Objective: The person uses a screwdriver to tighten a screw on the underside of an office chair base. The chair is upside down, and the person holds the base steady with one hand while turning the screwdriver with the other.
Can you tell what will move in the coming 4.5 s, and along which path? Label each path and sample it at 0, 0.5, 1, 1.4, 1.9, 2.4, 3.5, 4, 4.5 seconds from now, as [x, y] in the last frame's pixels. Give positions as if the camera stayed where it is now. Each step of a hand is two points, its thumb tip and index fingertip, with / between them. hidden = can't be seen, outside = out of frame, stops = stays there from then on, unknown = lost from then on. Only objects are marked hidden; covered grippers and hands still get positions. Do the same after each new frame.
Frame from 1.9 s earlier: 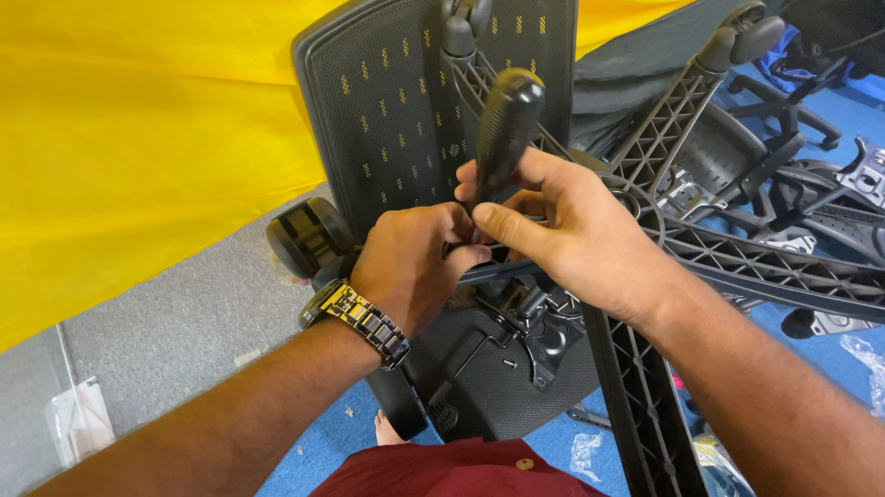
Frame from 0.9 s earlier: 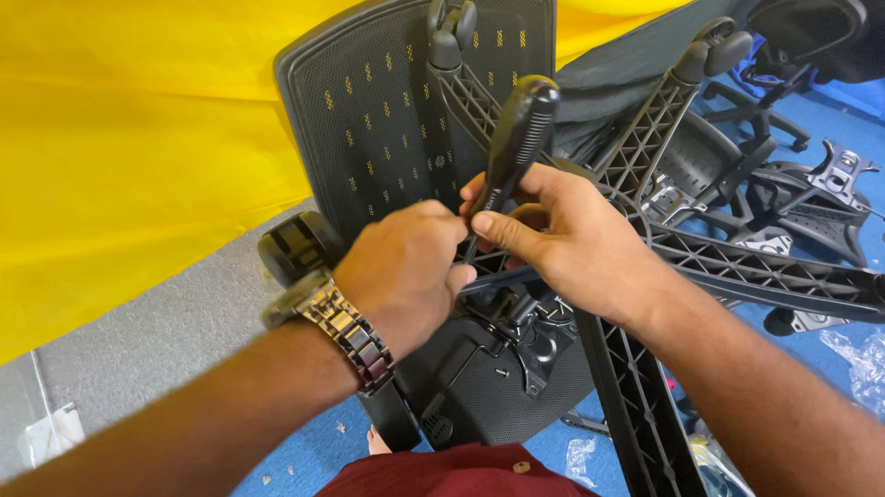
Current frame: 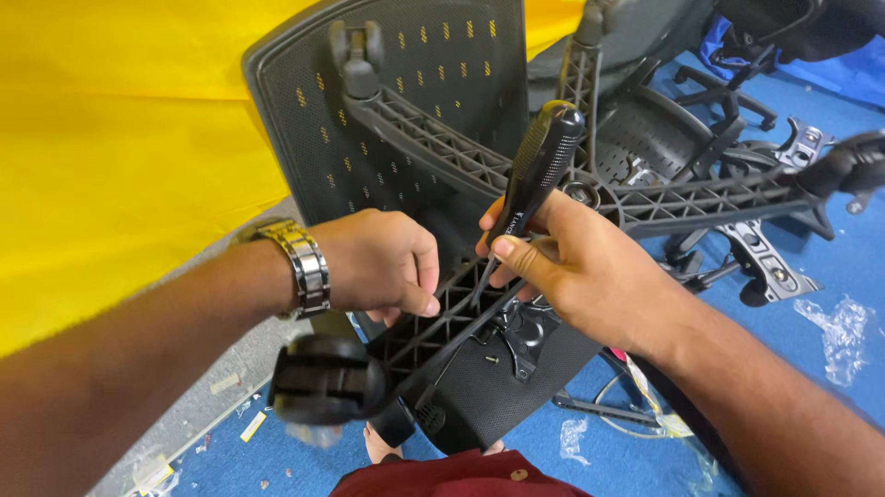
black-handled screwdriver: [527, 188] [537, 189] [545, 197] [597, 208] [579, 145] [586, 134] [502, 162] [497, 167] [505, 173]
black five-legged chair base with casters: [578, 200] [553, 186] [542, 183] [555, 188] [570, 210] [587, 227] stops
left hand: [438, 311]/[417, 301] [466, 340]/[442, 332] [517, 366]/[501, 362] [456, 276]/[458, 253] [438, 249]/[419, 218] [449, 269]/[447, 237] [462, 276]/[462, 262] [474, 288]/[454, 266] [464, 283]/[448, 259]
right hand: [496, 246]/[485, 220] [512, 246]/[499, 219] [525, 264]/[521, 239] [548, 250]/[564, 265] [529, 182]/[522, 209] [547, 149]/[516, 149] [478, 216]/[466, 189] [482, 219]/[468, 187] [482, 228]/[465, 192]

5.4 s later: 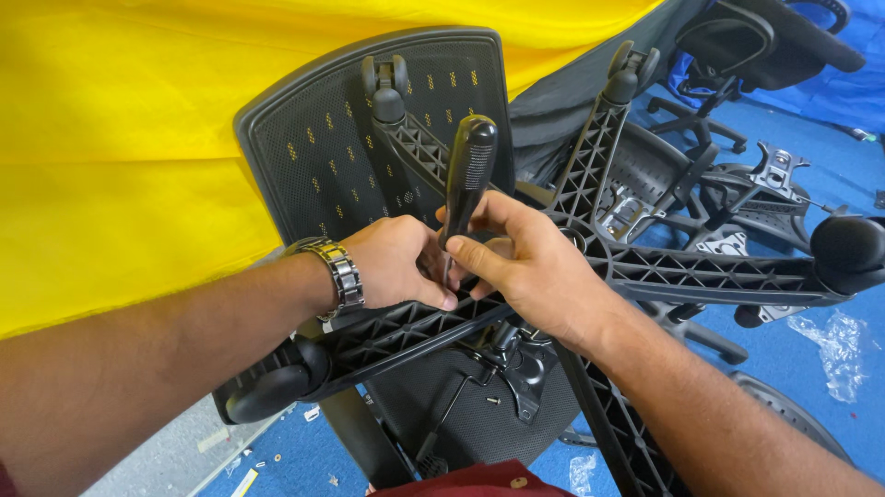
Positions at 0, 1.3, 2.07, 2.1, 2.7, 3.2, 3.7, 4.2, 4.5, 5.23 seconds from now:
black-handled screwdriver: [463, 196] [485, 210] [488, 203] [489, 203] [479, 201] [501, 205] [479, 211] [469, 216] [471, 207] [479, 204]
left hand: [451, 306]/[442, 286] [457, 315]/[445, 294] [453, 307]/[454, 285] [452, 307]/[455, 285] [446, 302]/[447, 281] [450, 297]/[457, 284] [447, 307]/[451, 297] [448, 312]/[459, 296] [448, 313]/[458, 301] [451, 313]/[461, 290]
right hand: [451, 247]/[444, 232] [453, 262]/[449, 245] [459, 251]/[458, 227] [459, 252]/[460, 228] [458, 252]/[451, 227] [464, 250]/[461, 237] [461, 263]/[464, 244] [446, 268]/[444, 247] [452, 257]/[447, 240] [453, 255]/[449, 240]

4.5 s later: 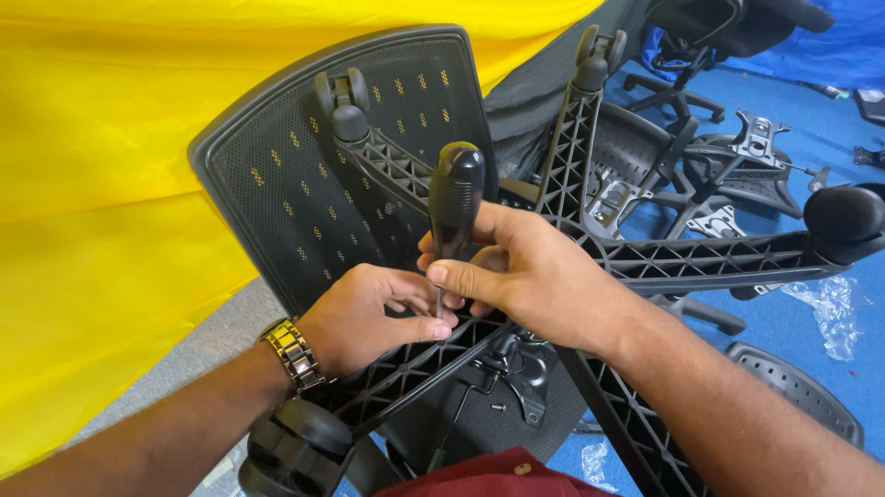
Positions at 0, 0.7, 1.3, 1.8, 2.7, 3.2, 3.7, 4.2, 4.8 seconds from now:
black-handled screwdriver: [451, 221] [459, 217] [463, 232] [467, 234] [465, 224] [476, 221] [471, 214] [462, 215] [464, 226]
right hand: [437, 277]/[430, 257] [438, 275]/[433, 257] [440, 288]/[436, 267] [447, 295]/[434, 275] [447, 288]/[439, 272] [450, 282]/[442, 271] [450, 271]/[440, 257] [451, 272]/[430, 246] [444, 284]/[441, 261]

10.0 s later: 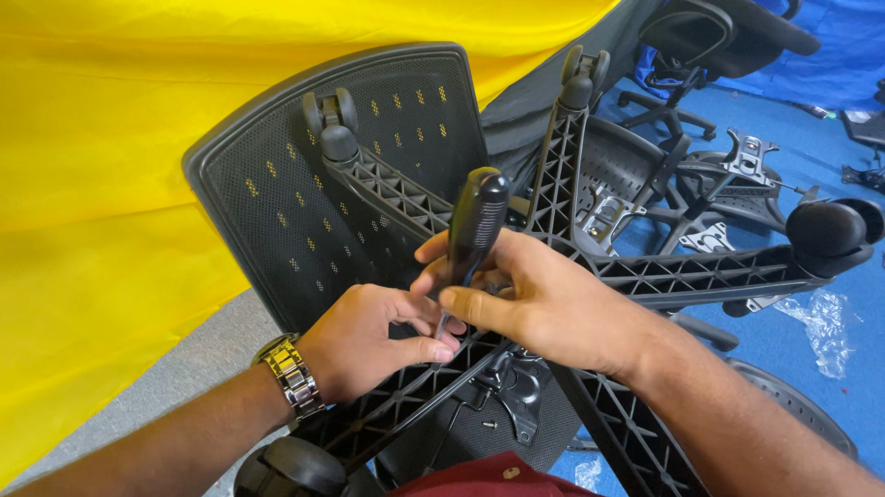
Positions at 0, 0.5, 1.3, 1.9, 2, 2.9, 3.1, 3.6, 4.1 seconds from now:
right hand: [448, 299]/[428, 263] [446, 299]/[437, 282] [439, 306]/[439, 281] [438, 309]/[439, 289] [441, 309]/[447, 277] [447, 305]/[434, 272] [453, 305]/[434, 283] [441, 300]/[420, 263] [441, 300]/[441, 285]

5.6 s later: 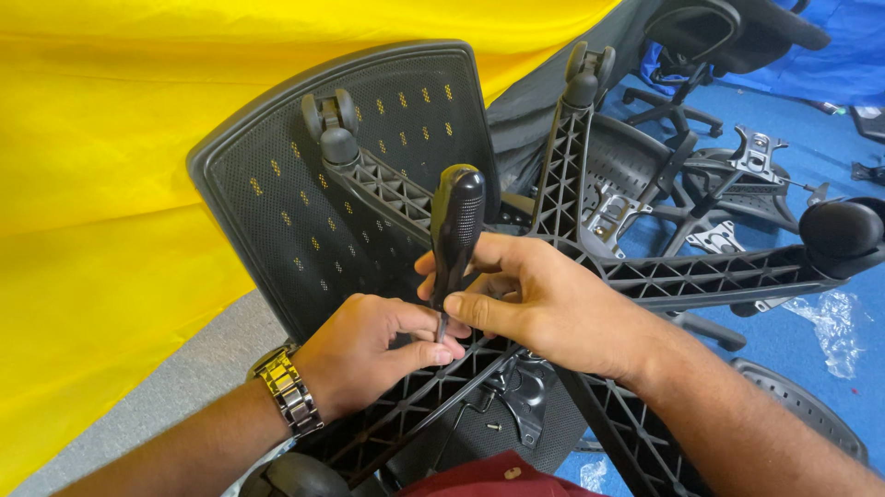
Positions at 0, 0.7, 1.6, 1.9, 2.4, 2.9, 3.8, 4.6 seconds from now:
right hand: [450, 311]/[422, 277] [449, 300]/[442, 281] [457, 301]/[428, 273] [442, 309]/[444, 281] [443, 305]/[438, 292] [452, 305]/[421, 263] [440, 309]/[438, 286] [438, 309]/[442, 284]

